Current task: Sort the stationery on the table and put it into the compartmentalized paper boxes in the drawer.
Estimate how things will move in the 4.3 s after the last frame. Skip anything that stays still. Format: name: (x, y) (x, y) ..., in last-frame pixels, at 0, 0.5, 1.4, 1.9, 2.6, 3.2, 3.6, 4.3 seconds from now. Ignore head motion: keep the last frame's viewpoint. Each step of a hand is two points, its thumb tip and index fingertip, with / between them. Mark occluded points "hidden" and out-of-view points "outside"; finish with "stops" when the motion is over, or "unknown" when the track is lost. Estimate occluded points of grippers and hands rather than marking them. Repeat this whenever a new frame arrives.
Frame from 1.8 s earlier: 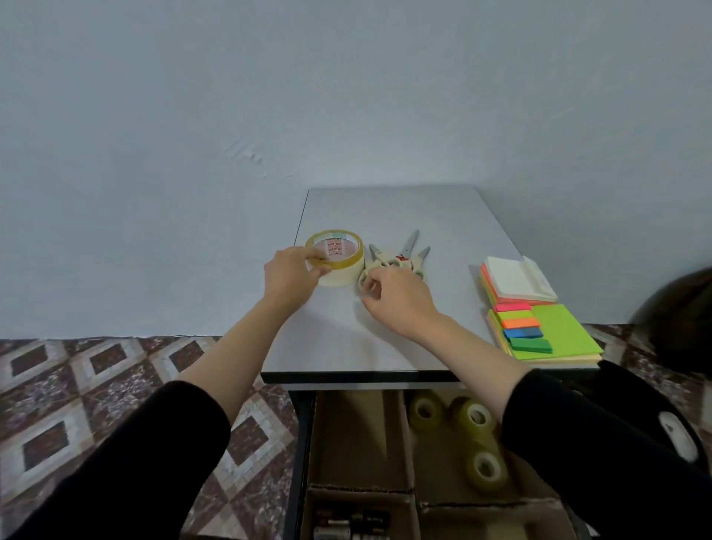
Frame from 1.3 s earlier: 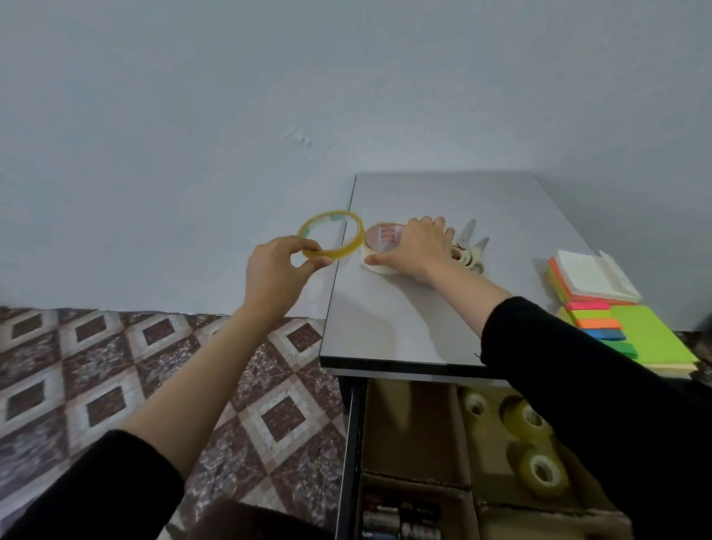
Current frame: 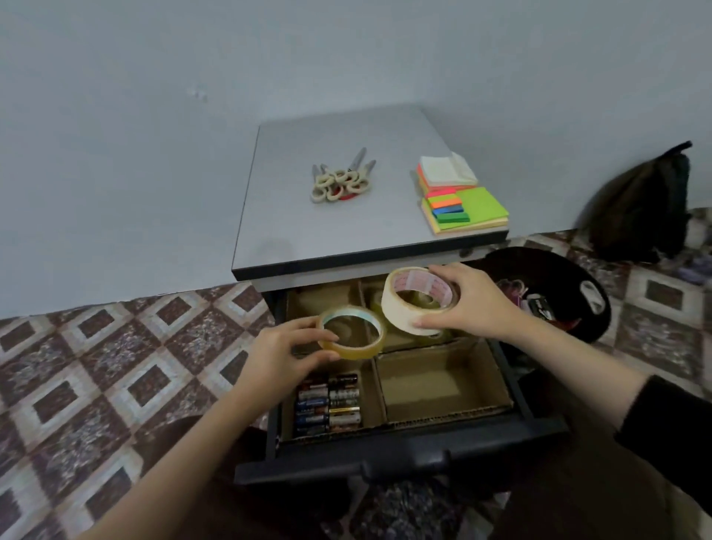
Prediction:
thin yellow tape roll: (352, 332) (392, 327) (403, 334) hidden hidden hidden hidden hidden
wide cream masking tape roll: (418, 299) (434, 292) (428, 302) (396, 323) (397, 331) stops
left hand: (336, 356)/(341, 336) (385, 333)/(382, 324) (392, 323)/(390, 323) (360, 327)/(351, 307) (361, 328)/(351, 309) (361, 328)/(351, 311) (361, 328)/(351, 314) (357, 328)/(349, 337)
right hand: (411, 320)/(416, 277) (427, 303)/(438, 275) (423, 322)/(432, 271) (397, 346)/(401, 296) (398, 315)/(403, 313) (409, 310)/(407, 312) (410, 312)/(408, 313) (396, 307)/(403, 305)

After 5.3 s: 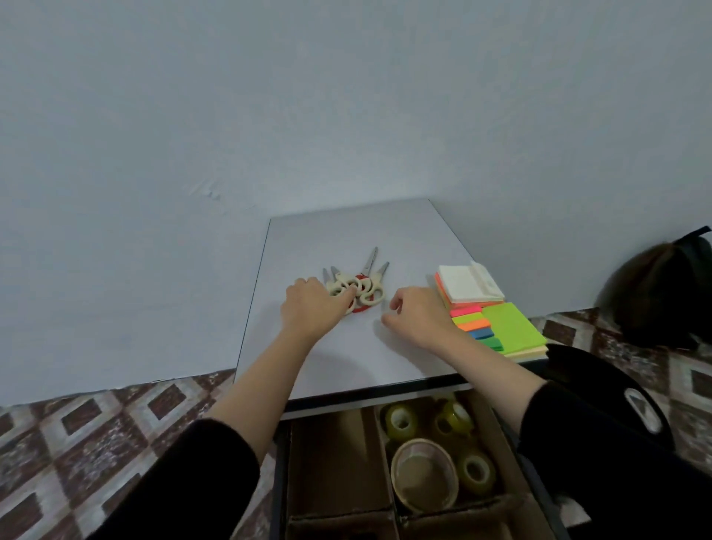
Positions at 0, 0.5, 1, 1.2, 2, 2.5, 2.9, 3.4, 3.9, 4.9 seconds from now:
cream-handled scissors: (339, 281) (340, 278) (296, 303) (273, 316) (280, 375) (323, 482) (345, 466) (347, 452) (354, 469) (354, 469)
cream-handled scissors: (373, 285) (373, 285) (368, 283) (369, 289) (372, 318) (404, 472) (428, 466) (439, 472) (405, 469) (333, 465)
left hand: (352, 284)/(317, 290) (362, 280)/(327, 293) (303, 312)/(276, 338) (282, 328)/(250, 356) (288, 389)/(263, 407) (328, 519)/(307, 484) (352, 486)/(323, 463) (351, 464)/(331, 451) (332, 496)/(327, 451) (290, 527)/(285, 472)
right hand: (387, 313)/(392, 312) (389, 310)/(397, 310) (347, 264)/(377, 288) (337, 273)/(370, 287) (354, 342)/(372, 330) (413, 529)/(402, 473) (435, 512)/(428, 464) (444, 516)/(433, 453) (404, 508)/(406, 474) (333, 493)/(345, 465)

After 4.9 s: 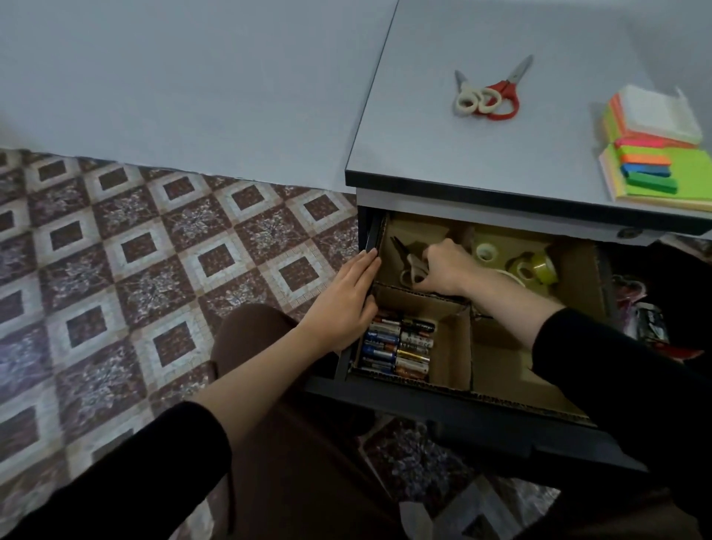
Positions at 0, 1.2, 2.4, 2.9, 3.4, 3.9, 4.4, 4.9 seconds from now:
cream-handled scissors: (471, 96) (471, 96) (450, 116) (450, 111) (428, 158) (407, 278) (411, 261) (414, 266)
red-handled scissors: (505, 91) (505, 91) (508, 104) (511, 105) (529, 137) (506, 274) (518, 281) (512, 283)
left hand: (375, 289)/(378, 249) (456, 119)/(454, 92) (463, 131)/(439, 109) (458, 130)/(427, 117) (437, 184)/(423, 163) (411, 307)/(409, 267) (419, 281)/(411, 249) (426, 279)/(412, 265)
right hand: (409, 284)/(423, 270) (522, 114)/(507, 111) (480, 120)/(532, 102) (488, 122)/(524, 108) (514, 172)/(565, 158) (527, 332)/(516, 270) (534, 327)/(538, 266) (528, 330)/(528, 273)

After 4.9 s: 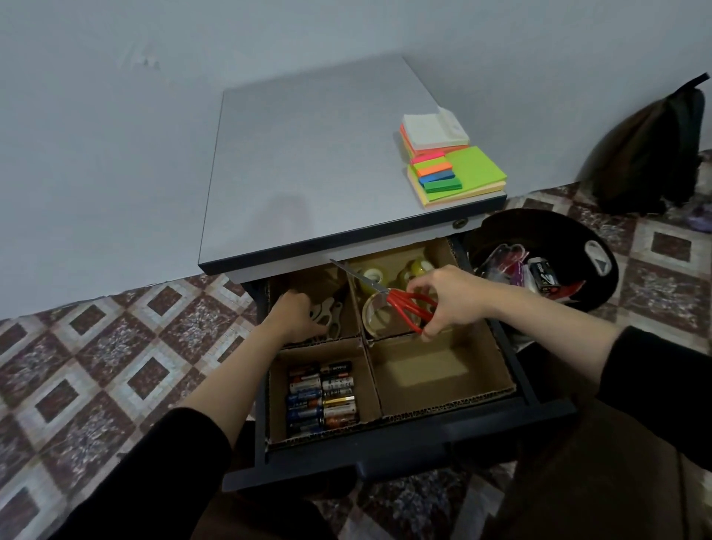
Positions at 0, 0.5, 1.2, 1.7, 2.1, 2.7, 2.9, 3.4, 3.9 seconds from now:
red-handled scissors: (395, 297) (373, 298) (327, 307) (314, 299) (331, 320) stops
left hand: (327, 322)/(311, 315) (307, 302)/(298, 287) (283, 331)/(267, 304) (282, 330)/(268, 305) (283, 330)/(269, 305) (319, 303)/(309, 271) (348, 247)/(347, 218) (390, 183)/(387, 159) (397, 186)/(391, 171)
right hand: (414, 337)/(401, 285) (388, 336)/(379, 291) (320, 327)/(340, 307) (307, 326)/(327, 291) (329, 302)/(328, 293) (378, 264)/(374, 274) (408, 218)/(401, 225) (446, 168)/(435, 171) (432, 195)/(432, 177)

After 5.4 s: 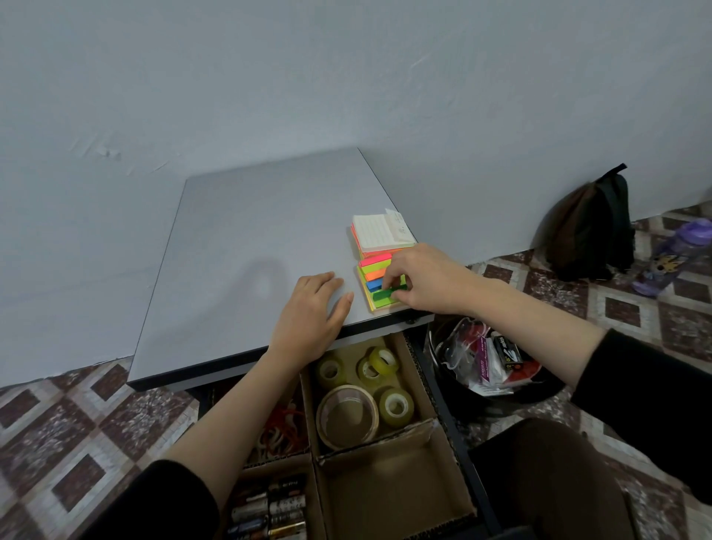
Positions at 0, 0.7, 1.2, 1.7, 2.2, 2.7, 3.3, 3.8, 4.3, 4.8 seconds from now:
green sticky tab pad: (386, 295) (387, 293) (404, 250) stops
blue sticky tab pad: (375, 285) (375, 285) (375, 285) (375, 285) (385, 283) (391, 287) (395, 286) (394, 293) (389, 279) (396, 282)
left hand: (346, 291)/(338, 271) (347, 290)/(340, 269) (356, 292)/(350, 279) (379, 293)/(374, 279) (383, 288)/(374, 271) (385, 288)/(379, 278) (384, 293)/(379, 279) (397, 296)/(394, 272) (376, 276)/(376, 265) (391, 279)/(388, 269)
right hand: (385, 288)/(376, 283) (386, 285)/(378, 282) (408, 250)/(405, 245) stops

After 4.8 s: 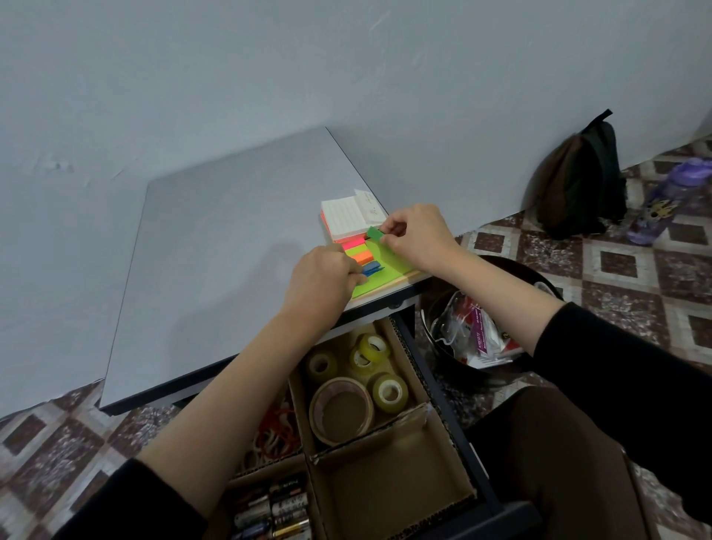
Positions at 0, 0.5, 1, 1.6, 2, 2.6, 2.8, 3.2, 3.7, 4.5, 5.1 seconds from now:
green sticky tab pad: (375, 234) (375, 233) (374, 234) (375, 233) (375, 233) (375, 233) (374, 232) (374, 232) (374, 232) (395, 235) (361, 421)
blue sticky tab pad: (369, 268) (373, 265) (373, 268) (375, 268) (374, 268) (372, 267) (379, 261) (377, 261) (377, 257) (360, 261) (315, 395)
left hand: (365, 265)/(363, 255) (357, 263)/(353, 261) (363, 269)/(365, 258) (365, 268)/(366, 258) (370, 266)/(375, 250) (383, 276)/(374, 277) (379, 269)/(373, 269) (372, 258)/(370, 242) (367, 256)/(365, 255) (360, 269)/(357, 253) (308, 396)/(311, 374)
right hand: (384, 234)/(379, 231) (386, 234)/(381, 234) (385, 232)/(380, 232) (386, 232)/(381, 233) (386, 233)/(381, 235) (384, 232)/(381, 232) (385, 233)/(381, 232) (385, 232)/(381, 232) (385, 233)/(380, 233) (396, 234)/(395, 228) (361, 424)/(354, 417)

